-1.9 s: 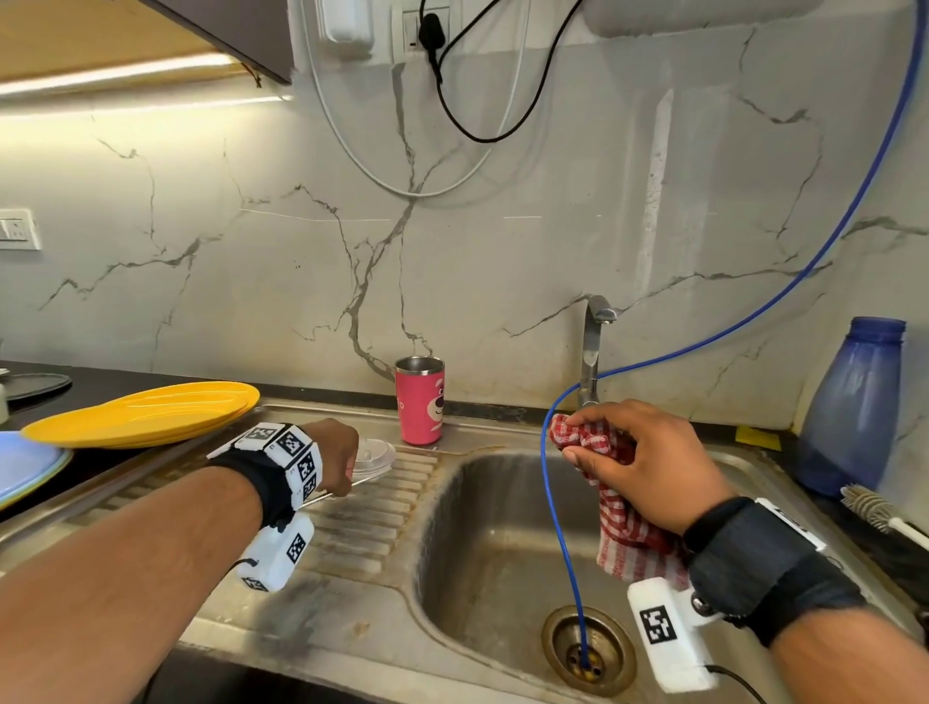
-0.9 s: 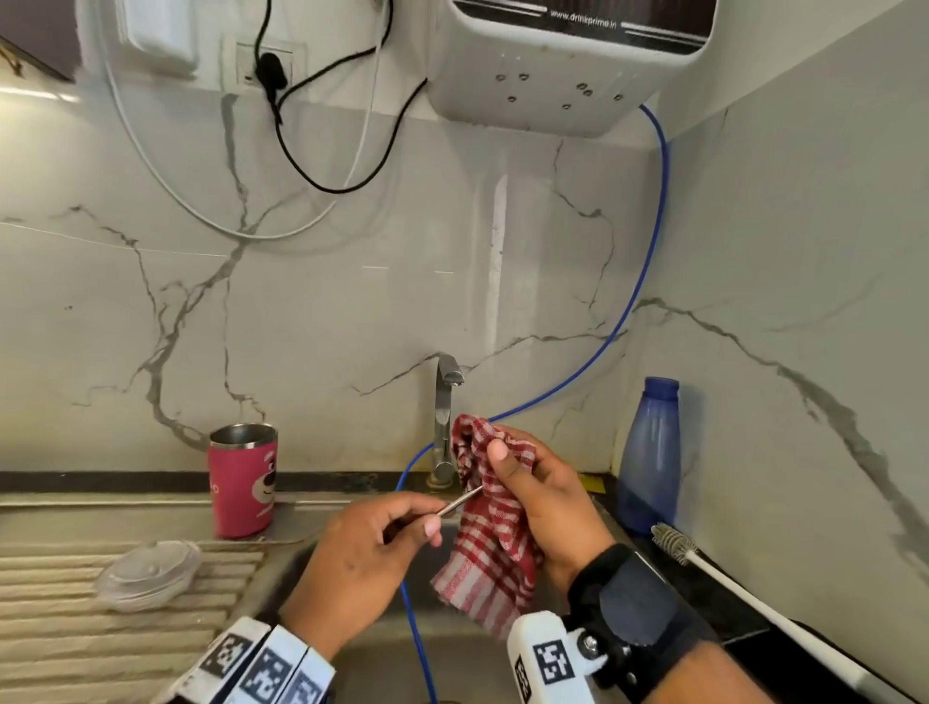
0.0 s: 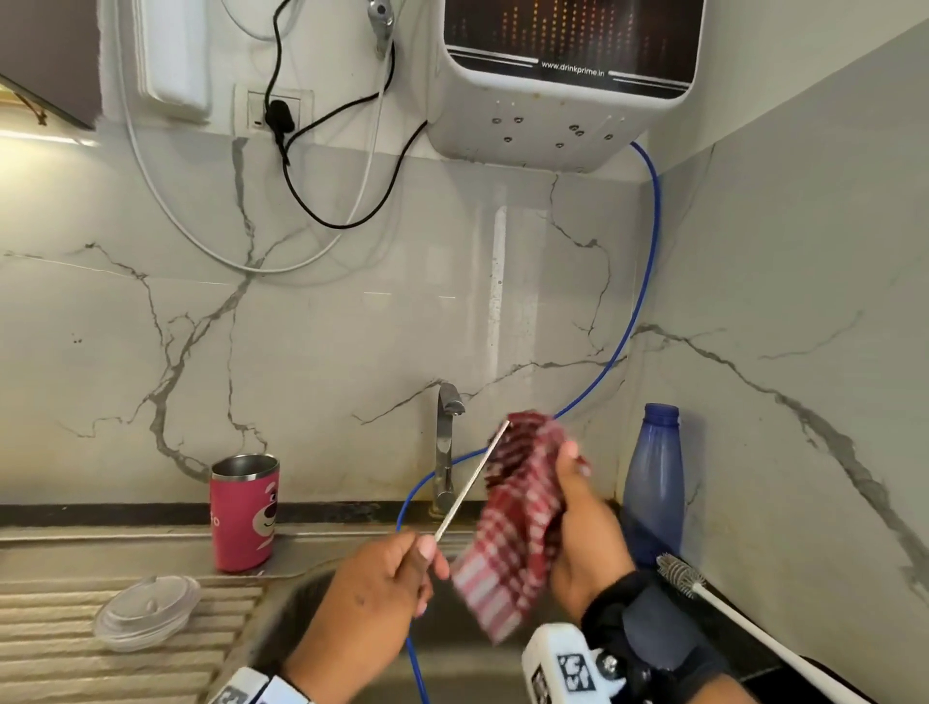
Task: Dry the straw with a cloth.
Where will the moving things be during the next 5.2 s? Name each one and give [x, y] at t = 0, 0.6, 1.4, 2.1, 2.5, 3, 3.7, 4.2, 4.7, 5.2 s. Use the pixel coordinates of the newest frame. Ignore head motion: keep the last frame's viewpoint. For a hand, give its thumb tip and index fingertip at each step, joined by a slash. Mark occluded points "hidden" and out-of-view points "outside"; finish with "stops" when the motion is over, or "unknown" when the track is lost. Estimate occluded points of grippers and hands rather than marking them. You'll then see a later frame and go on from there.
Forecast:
bent metal straw: [467, 486] [491, 536] [482, 531] [509, 518] [474, 523] [507, 498] [484, 526] [493, 534] [477, 534] [450, 532]
red and white checked cloth: [514, 520] [517, 531] [527, 531] [550, 516] [507, 539] [524, 531] [515, 531] [518, 536] [508, 538] [487, 530]
left hand: [430, 534]/[440, 582] [472, 566]/[478, 615] [446, 569]/[447, 581] [473, 541]/[475, 573] [449, 544]/[449, 577] [465, 538]/[467, 579] [469, 550]/[457, 592] [481, 562]/[466, 608] [472, 568]/[472, 574] [463, 538]/[452, 494]
right hand: [553, 447]/[511, 461] [516, 473]/[502, 473] [523, 476]/[517, 476] [560, 449]/[550, 450] [515, 469]/[505, 464] [535, 463]/[509, 476] [552, 443]/[520, 451] [537, 455]/[513, 459] [524, 458]/[497, 464] [476, 502]/[474, 503]

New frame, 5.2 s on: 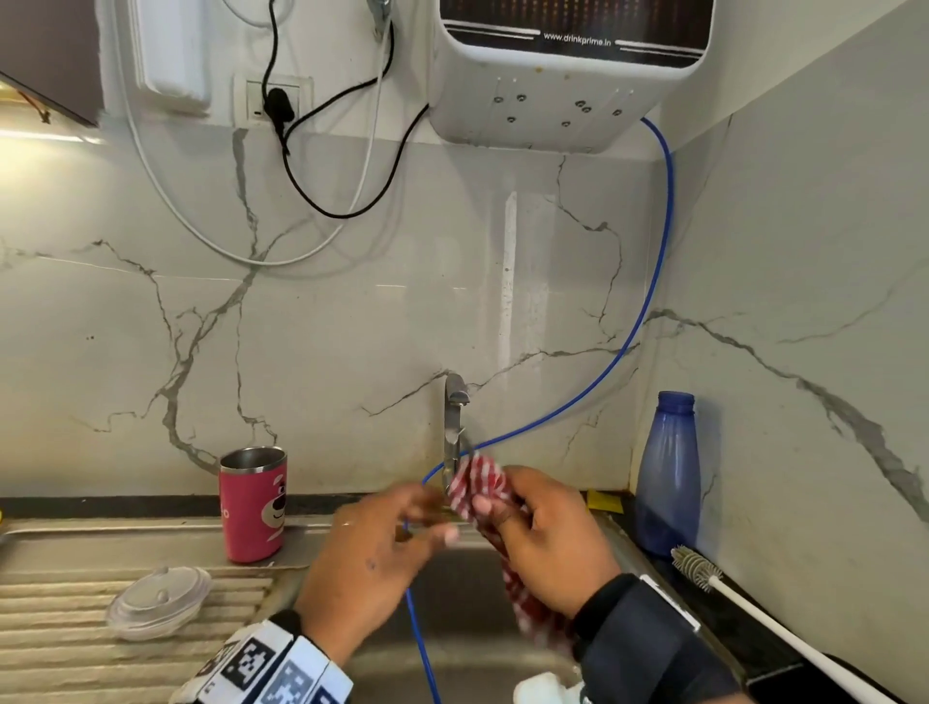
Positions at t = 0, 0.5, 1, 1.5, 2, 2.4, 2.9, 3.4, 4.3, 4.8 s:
bent metal straw: [453, 524] [447, 514] [462, 508] [433, 480] [520, 459] [504, 556] [501, 532] [509, 532] [491, 445] [433, 500]
red and white checked cloth: [491, 523] [479, 521] [532, 502] [560, 542] [493, 556] [546, 526] [562, 522] [548, 528] [484, 572] [458, 564]
left hand: [466, 531]/[455, 485] [436, 510]/[406, 546] [408, 510]/[398, 563] [383, 523]/[394, 566] [468, 558]/[457, 623] [488, 595]/[495, 621] [445, 546]/[459, 585] [474, 561]/[478, 602] [467, 583]/[467, 603] [412, 475]/[435, 483]
right hand: [479, 493]/[478, 495] [507, 526]/[485, 501] [554, 506]/[537, 481] [576, 473]/[558, 488] [496, 485]/[478, 496] [561, 459]/[546, 463] [589, 438]/[565, 448] [571, 439]/[548, 459] [464, 490]/[455, 514] [440, 544]/[453, 563]

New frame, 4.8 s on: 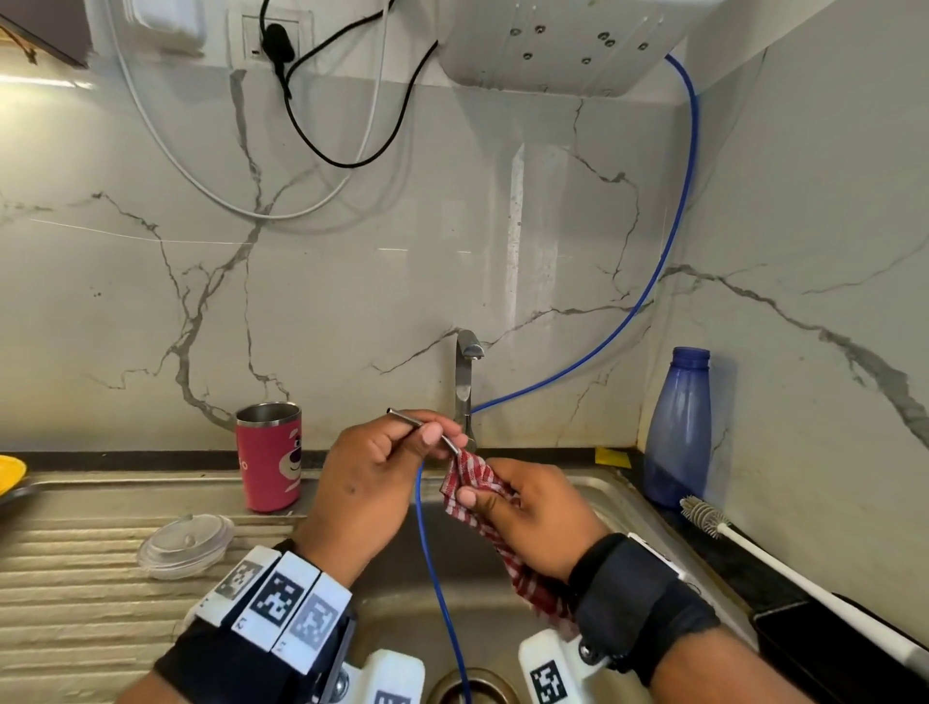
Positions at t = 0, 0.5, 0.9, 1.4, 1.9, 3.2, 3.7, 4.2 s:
bent metal straw: [451, 447] [448, 466] [444, 452] [475, 470] [506, 487] [245, 532] [123, 599] hidden
red and white checked cloth: [476, 508] [482, 514] [476, 520] [487, 541] [525, 506] [570, 469] [536, 506] [507, 516]
left hand: [431, 423]/[454, 431] [428, 421]/[432, 438] [466, 450]/[455, 479] [480, 460]/[493, 451] [489, 494]/[471, 487] [204, 548]/[195, 537] [64, 639]/[32, 612] [355, 474]/[346, 460]
right hand: [458, 490]/[471, 507] [464, 508]/[478, 507] [453, 499]/[477, 512] [458, 495]/[478, 511] [543, 416]/[516, 426] [581, 394]/[567, 417] [533, 419]/[521, 435] [505, 424]/[492, 436]

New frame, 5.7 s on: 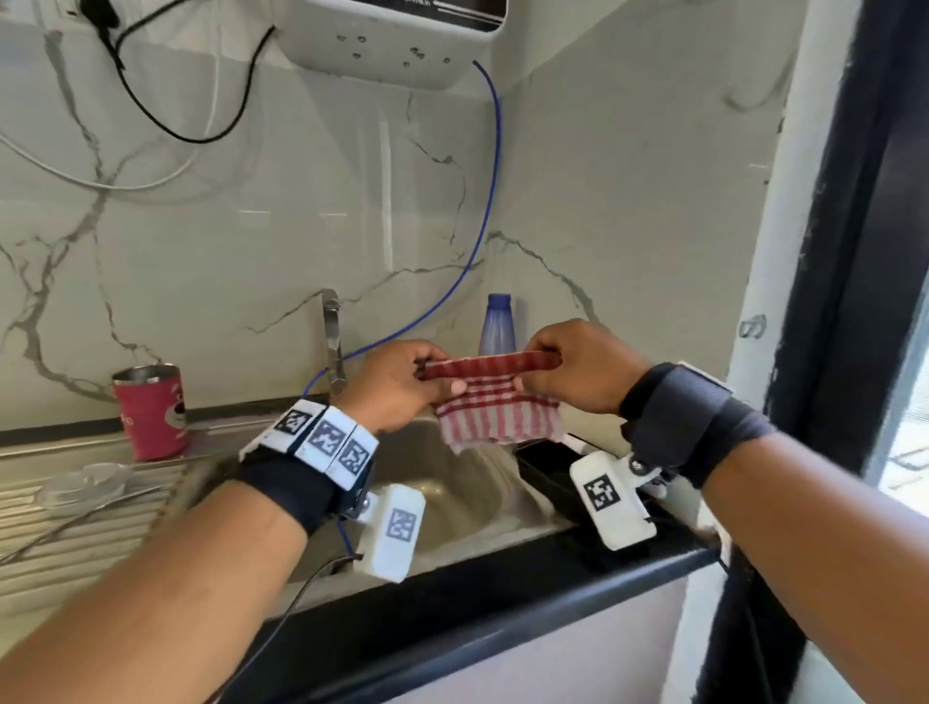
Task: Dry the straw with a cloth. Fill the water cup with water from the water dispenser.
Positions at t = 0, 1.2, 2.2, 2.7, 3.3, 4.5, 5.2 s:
red and white checked cloth: [493, 398] [558, 468] hidden hidden hidden hidden hidden
pink steel cup: [151, 412] [151, 412] [151, 412] [157, 406] [270, 282] outside outside
left hand: [466, 390]/[457, 375] [442, 395]/[447, 389] [163, 365]/[163, 350] [180, 393]/[133, 364] [296, 237]/[276, 206] outside outside
right hand: [524, 384]/[532, 378] [489, 392]/[507, 407] [252, 369]/[267, 384] [265, 372]/[283, 393] [250, 291]/[295, 241] outside outside

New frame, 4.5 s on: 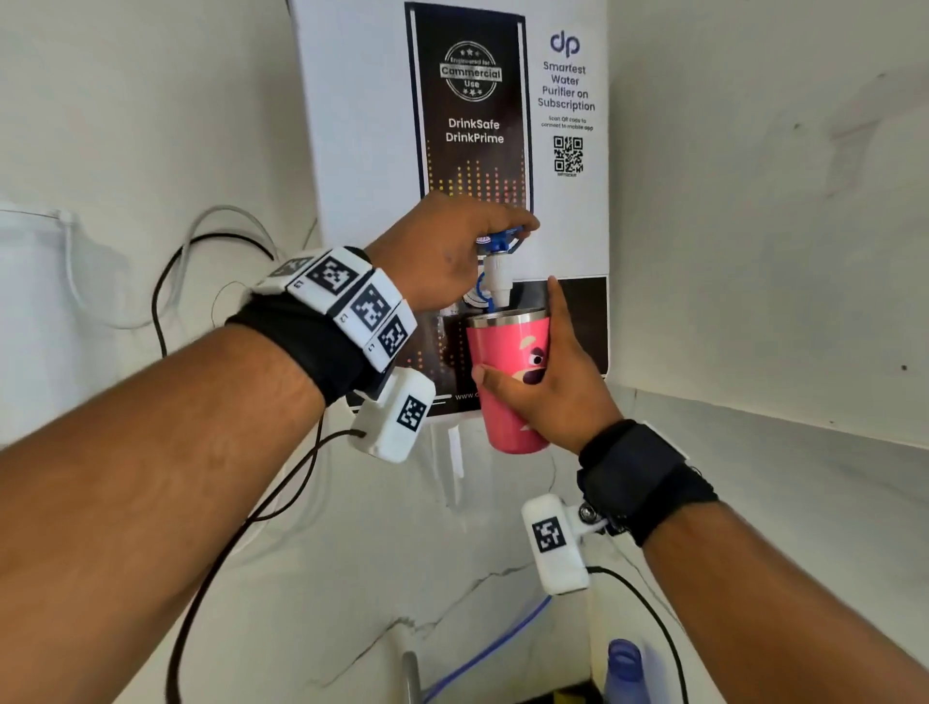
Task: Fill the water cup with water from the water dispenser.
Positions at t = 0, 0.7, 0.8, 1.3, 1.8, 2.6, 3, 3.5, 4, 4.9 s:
pink steel cup: [511, 377] [506, 392] [505, 393] [505, 393] [508, 414] [509, 427] stops
left hand: [452, 245]/[525, 216] [492, 245]/[520, 223] stops
right hand: [479, 370]/[554, 277] [471, 388]/[541, 302] [471, 389]/[541, 303] [471, 392]/[539, 304] [474, 416]/[542, 326] [474, 427]/[542, 339] stops

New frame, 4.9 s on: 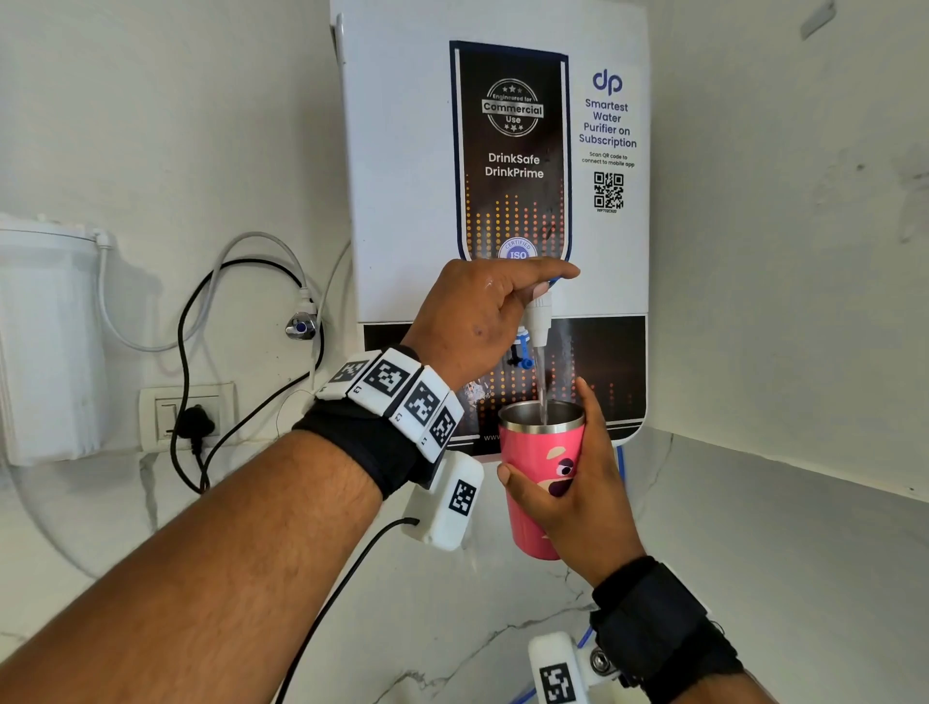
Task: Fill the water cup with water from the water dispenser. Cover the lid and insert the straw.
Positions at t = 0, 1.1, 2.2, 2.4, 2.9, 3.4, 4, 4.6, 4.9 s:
pink steel cup: [541, 478] [541, 476] [541, 478] [540, 478] [522, 549] outside outside outside outside
left hand: [527, 281]/[561, 262] [531, 279]/[565, 263] [532, 282]/[565, 265] [528, 280]/[563, 256] [466, 506]/[471, 441] outside outside outside outside
right hand: [504, 474]/[581, 385] [502, 476]/[581, 385] [501, 476]/[579, 386] [501, 474]/[578, 385] [478, 565]/[551, 446] outside outside outside outside

